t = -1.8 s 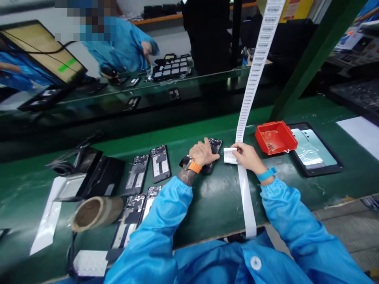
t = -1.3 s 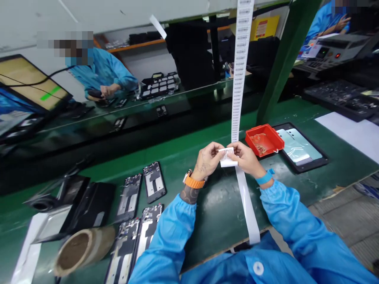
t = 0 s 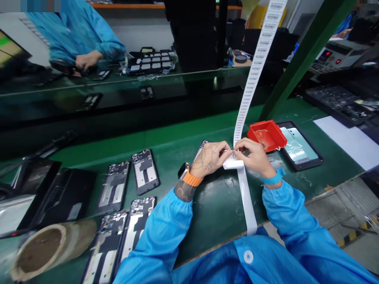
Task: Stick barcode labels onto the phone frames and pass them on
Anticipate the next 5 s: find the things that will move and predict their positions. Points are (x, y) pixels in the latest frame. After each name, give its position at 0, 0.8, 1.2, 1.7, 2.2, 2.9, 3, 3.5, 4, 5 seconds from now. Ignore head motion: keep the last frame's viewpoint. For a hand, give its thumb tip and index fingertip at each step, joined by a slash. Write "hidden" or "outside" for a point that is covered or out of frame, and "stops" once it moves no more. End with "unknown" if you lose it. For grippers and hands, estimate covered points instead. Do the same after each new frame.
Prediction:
black phone frame: (201, 153) (201, 153) (201, 153) (201, 153) (206, 158) (221, 148) (221, 151) (215, 151) (220, 154) (219, 152)
small white sticker roll: (233, 162) (232, 163) (232, 164) (230, 166) (238, 171) stops
left hand: (231, 152)/(228, 156) (225, 156)/(224, 159) (226, 153)/(225, 156) (226, 155)/(225, 158) (215, 158)/(200, 140) (207, 132)/(226, 133) (206, 133)/(227, 133) (219, 134)/(214, 125) (228, 138)/(220, 125) (231, 141)/(220, 127)
right hand: (234, 152)/(234, 153) (232, 155)/(233, 155) (231, 155)/(228, 154) (230, 155)/(230, 158) (231, 145)/(234, 147) (238, 143)/(239, 147) (235, 145)/(237, 149) (222, 155)/(228, 156) (226, 151)/(231, 153) (225, 152)/(233, 154)

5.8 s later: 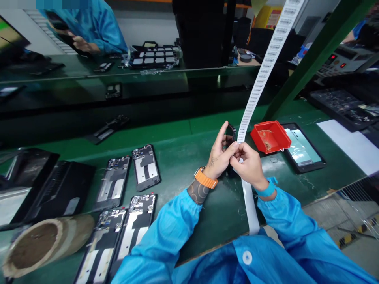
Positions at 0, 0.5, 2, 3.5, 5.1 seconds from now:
black phone frame: (230, 146) (222, 147) (207, 163) (197, 148) (131, 78)
left hand: (238, 142)/(227, 123) (219, 132)/(216, 122) (220, 130)/(230, 143) (206, 134)/(217, 137) (157, 129)/(150, 119)
right hand: (229, 154)/(234, 156) (238, 146)/(238, 146) (249, 148)/(248, 149) (206, 168)/(213, 168) (230, 149)/(229, 149)

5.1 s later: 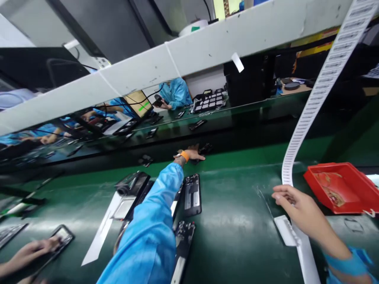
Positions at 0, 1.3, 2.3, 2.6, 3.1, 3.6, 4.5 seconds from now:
black phone frame: (204, 148) (279, 191) (277, 192) (276, 192) (275, 197) (276, 206) (270, 203)
left hand: (205, 159)/(202, 150) (282, 206)/(282, 183) (277, 200)/(278, 182) (274, 196)/(276, 184) (271, 195)/(276, 185) (274, 210)/(276, 197) (281, 206)/(277, 195)
right hand: (275, 194)/(273, 192) (280, 188)/(278, 183) (276, 189)/(276, 188) (276, 187)/(276, 189) (277, 193)/(272, 183) (278, 199)/(281, 198) (276, 200)/(281, 199)

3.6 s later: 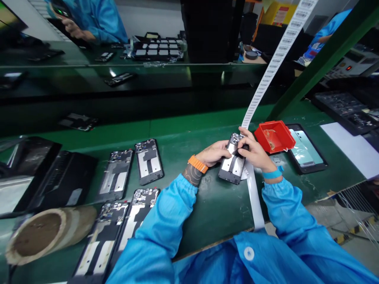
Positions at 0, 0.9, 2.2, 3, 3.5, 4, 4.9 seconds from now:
black phone frame: (233, 159) (229, 157) (221, 146) (232, 153) (220, 148) (210, 147) (216, 141)
long barcode label strip: (256, 100) (256, 100) (256, 106) (253, 105) (261, 108) stops
left hand: (234, 159)/(236, 150) (239, 155)/(235, 149) (221, 133)/(229, 135) (232, 131)/(240, 144) (211, 126)/(222, 138) (212, 138)/(218, 137) (202, 124)/(212, 130)
right hand: (237, 151)/(238, 151) (236, 151)/(238, 151) (244, 151)/(240, 148) (246, 158)/(244, 158) (234, 143)/(237, 140) (214, 168)/(221, 167) (229, 149)/(226, 145)

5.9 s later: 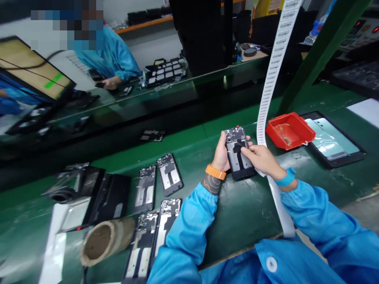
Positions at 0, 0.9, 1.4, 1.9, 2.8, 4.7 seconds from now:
black phone frame: (239, 152) (238, 150) (241, 152) (241, 152) (243, 151) (158, 104)
black phone frame: (153, 136) (153, 136) (153, 136) (153, 136) (153, 136) (182, 128)
long barcode label strip: (265, 103) (265, 103) (265, 103) (265, 103) (265, 103) (269, 94)
left hand: (223, 130)/(245, 130) (220, 128)/(237, 126) (225, 130)/(230, 127) (225, 131)/(230, 127) (227, 131)/(231, 128) (189, 133)/(182, 123)
right hand: (240, 148)/(250, 160) (240, 152)/(245, 156) (245, 147)/(248, 150) (245, 148)/(248, 150) (247, 147)/(249, 149) (260, 138)/(255, 138)

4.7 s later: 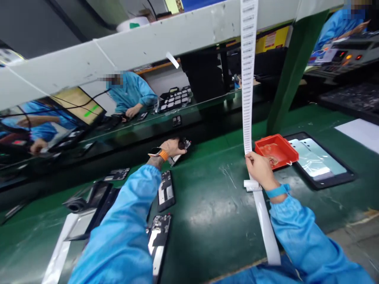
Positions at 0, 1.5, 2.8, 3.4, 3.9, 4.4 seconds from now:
black phone frame: (179, 151) (212, 197) (215, 192) (206, 169) (206, 169) (200, 170)
long barcode label strip: (247, 122) (235, 129) (238, 133) stops
left hand: (186, 155)/(180, 146) (231, 167)/(224, 166) (232, 183)/(217, 166) (205, 153)/(219, 156) (205, 153)/(226, 155) (202, 149)/(210, 155)
right hand: (247, 159)/(243, 159) (242, 158)/(245, 151) (242, 157)/(243, 157) (218, 183)/(222, 180) (219, 186)/(220, 184) (220, 181)/(220, 170)

